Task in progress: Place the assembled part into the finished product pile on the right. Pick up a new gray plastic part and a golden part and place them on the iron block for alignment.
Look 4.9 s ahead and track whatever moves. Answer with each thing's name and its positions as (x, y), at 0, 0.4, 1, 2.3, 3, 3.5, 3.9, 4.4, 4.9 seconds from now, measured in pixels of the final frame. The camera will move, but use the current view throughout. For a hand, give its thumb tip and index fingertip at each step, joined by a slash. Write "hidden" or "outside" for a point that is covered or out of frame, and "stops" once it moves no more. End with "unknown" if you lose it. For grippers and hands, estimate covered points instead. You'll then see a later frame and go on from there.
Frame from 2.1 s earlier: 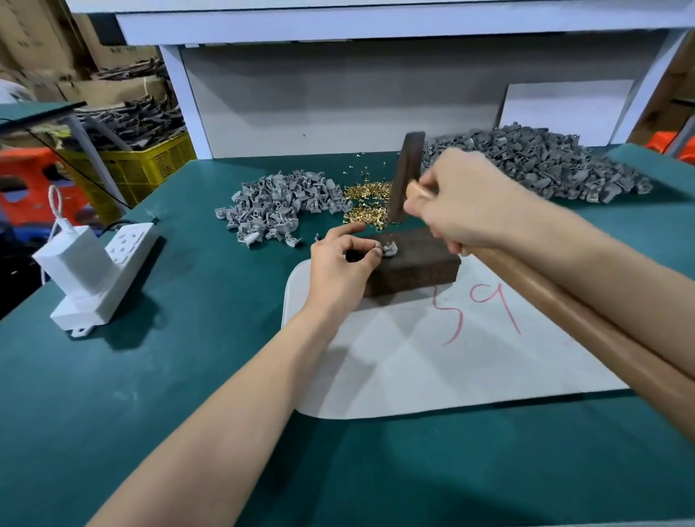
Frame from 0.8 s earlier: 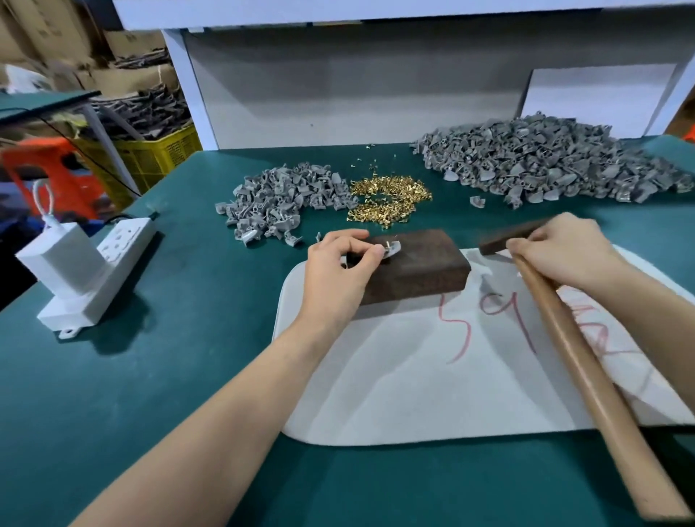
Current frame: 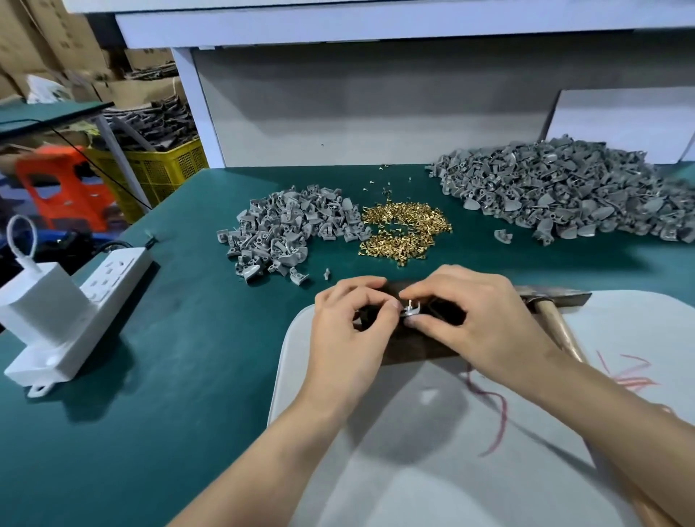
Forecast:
small golden pin: hidden hidden hidden hidden (375, 262) (363, 271) (365, 276) (378, 272) (380, 262)
left hand: (396, 301)/(407, 308) (391, 297)/(404, 309) (387, 299)/(404, 309) (382, 299)/(393, 279) (371, 280)/(367, 270) (365, 279)/(361, 271) (367, 278)/(365, 272) (380, 283)/(372, 269) (368, 276)/(373, 284)
right hand: (404, 320)/(400, 298) (408, 317)/(408, 295) (333, 241)/(330, 228) (400, 264)/(397, 259) (373, 261)/(373, 262) (361, 273)/(381, 275) (362, 279)/(372, 282) (375, 271)/(377, 270) (391, 253)/(387, 249)

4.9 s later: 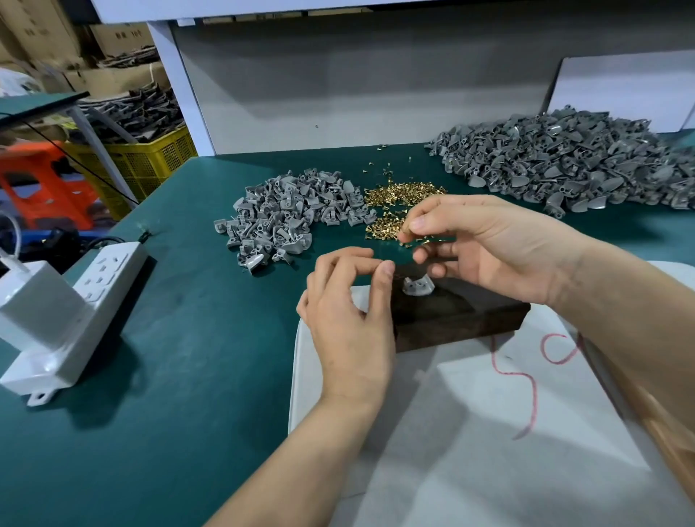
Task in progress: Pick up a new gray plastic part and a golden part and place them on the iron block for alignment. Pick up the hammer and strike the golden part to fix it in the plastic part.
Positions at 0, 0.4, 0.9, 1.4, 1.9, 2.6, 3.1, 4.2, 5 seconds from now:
small golden pin: (401, 242) (419, 257) (419, 279) (417, 284) hidden hidden hidden hidden (422, 282)
left hand: (385, 258)/(392, 266) (323, 291)/(287, 218) (407, 289)/(410, 281) (410, 272)/(412, 267) (432, 285)/(432, 256) (423, 288)/(422, 250) (425, 283)/(431, 241) (424, 290)/(424, 245) (420, 287)/(427, 260)
right hand: (413, 231)/(407, 228) (415, 254)/(422, 255) (418, 280)/(421, 279) (419, 287)/(420, 287) (420, 281)/(419, 281) (420, 281)/(419, 282) (427, 285)/(429, 287) (425, 283)/(428, 287) (446, 244)/(439, 259)

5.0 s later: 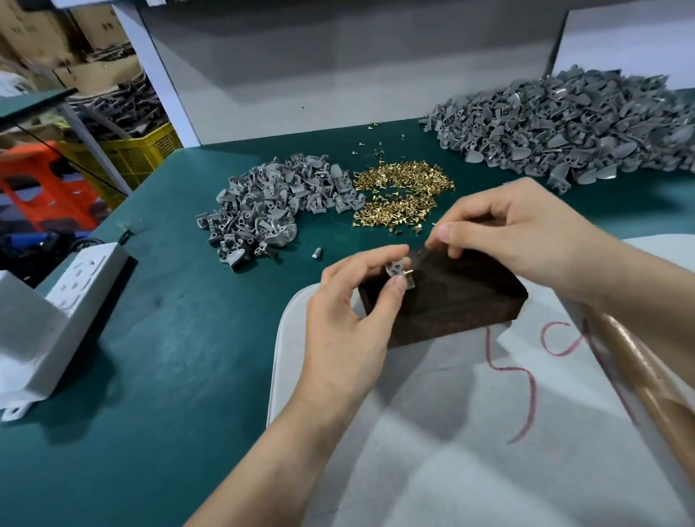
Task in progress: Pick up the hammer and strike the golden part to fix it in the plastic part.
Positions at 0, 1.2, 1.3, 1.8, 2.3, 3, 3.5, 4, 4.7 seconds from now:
hammer with wooden handle: (635, 364) outside (693, 378) (648, 383) (660, 388) (642, 306) (637, 299) (626, 341) (614, 379)
small gray plastic part: (400, 273) (410, 277) (410, 276) (413, 279) (411, 278) (411, 272) (412, 269) (402, 276) (401, 273)
left hand: (405, 278)/(411, 248) (397, 281)/(400, 281) (398, 283)/(400, 282) (400, 280)/(403, 282) (399, 280)/(404, 281) (401, 275)/(404, 279) (400, 267)/(405, 282) (404, 273)/(399, 275) (424, 276)/(413, 271)
right hand: (433, 230)/(425, 247) (441, 242)/(510, 250) (451, 225)/(520, 236) (433, 247)/(485, 265) (433, 232)/(490, 250) (526, 196)/(493, 221) (561, 211)/(511, 222) (508, 259)/(517, 264) (448, 260)/(481, 263)

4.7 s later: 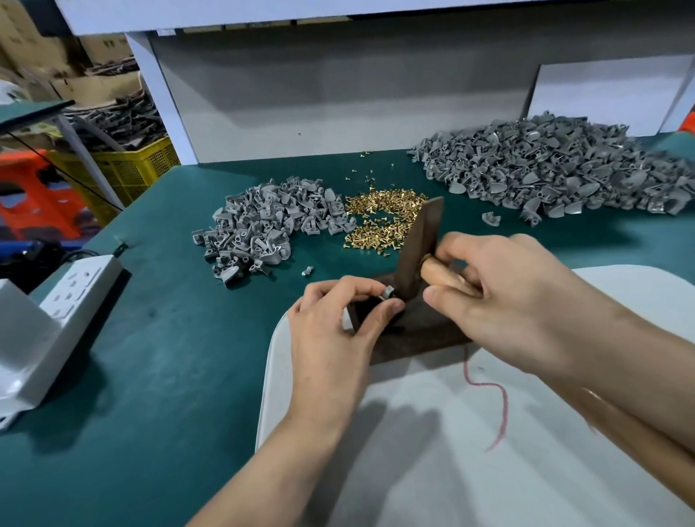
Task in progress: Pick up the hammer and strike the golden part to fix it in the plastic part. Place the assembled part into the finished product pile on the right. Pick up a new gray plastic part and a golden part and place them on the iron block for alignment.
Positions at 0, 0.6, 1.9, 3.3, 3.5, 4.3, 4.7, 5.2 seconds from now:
hammer with wooden handle: (565, 389) (578, 383) (606, 348) (552, 301) stops
small gray plastic part: (388, 293) (389, 294) (364, 291) (362, 275) (394, 295) stops
left hand: (408, 297)/(398, 292) (397, 301)/(398, 283) (358, 292)/(359, 288) (354, 272)/(357, 273) (387, 286)/(390, 286) (383, 284)/(389, 280) (384, 284)/(390, 282) (380, 293)/(390, 276)
right hand: (430, 283)/(459, 286) (432, 273)/(473, 284) (546, 292)/(570, 276) (368, 259)/(366, 256) (390, 257)/(384, 255) (382, 281)/(380, 275) (382, 283)/(383, 283) (394, 292)/(394, 293)

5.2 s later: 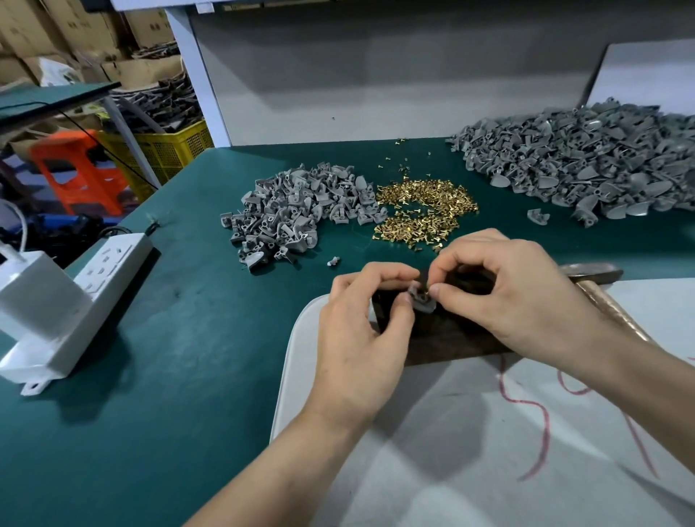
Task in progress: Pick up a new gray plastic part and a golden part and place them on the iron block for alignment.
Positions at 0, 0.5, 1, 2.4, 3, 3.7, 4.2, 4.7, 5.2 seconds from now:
small gray plastic part: (421, 299) (423, 293) (416, 286) (420, 289) stops
left hand: (411, 293)/(423, 275) (417, 295)/(423, 279) (416, 289)/(420, 276) (434, 305)/(428, 277) (433, 303)/(426, 272) (434, 305)/(429, 271) (434, 304)/(429, 272) (439, 302)/(435, 265) (436, 299)/(434, 259)

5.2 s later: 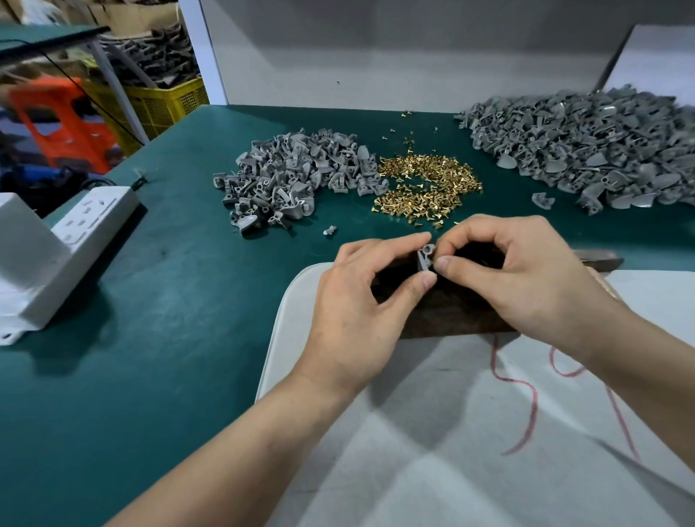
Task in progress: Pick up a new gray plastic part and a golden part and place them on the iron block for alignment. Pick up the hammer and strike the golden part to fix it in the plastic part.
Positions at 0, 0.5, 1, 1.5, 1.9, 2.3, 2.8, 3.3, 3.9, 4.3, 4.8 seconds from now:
hammer with wooden handle: (606, 286) (606, 286) (606, 286) (606, 286) (606, 286) outside outside outside outside (684, 434) outside
small gray plastic part: (426, 258) (426, 259) (427, 258) (429, 258) (427, 260) (421, 267) (436, 276) stops
left hand: (437, 273)/(438, 231) (436, 272)/(439, 231) (437, 275)/(440, 234) (438, 276)/(437, 235) (436, 276)/(435, 238) (430, 276)/(422, 263) (423, 280)/(430, 278) (420, 277)/(430, 277) stops
right hand: (429, 262)/(432, 268) (430, 262)/(431, 267) (429, 261)/(430, 266) (435, 257)/(431, 265) (446, 251)/(430, 261) (585, 286)/(637, 292) (616, 210)/(638, 262) (479, 220)/(493, 276) (466, 212)/(491, 269) (460, 223)/(491, 281) (480, 180)/(501, 249)

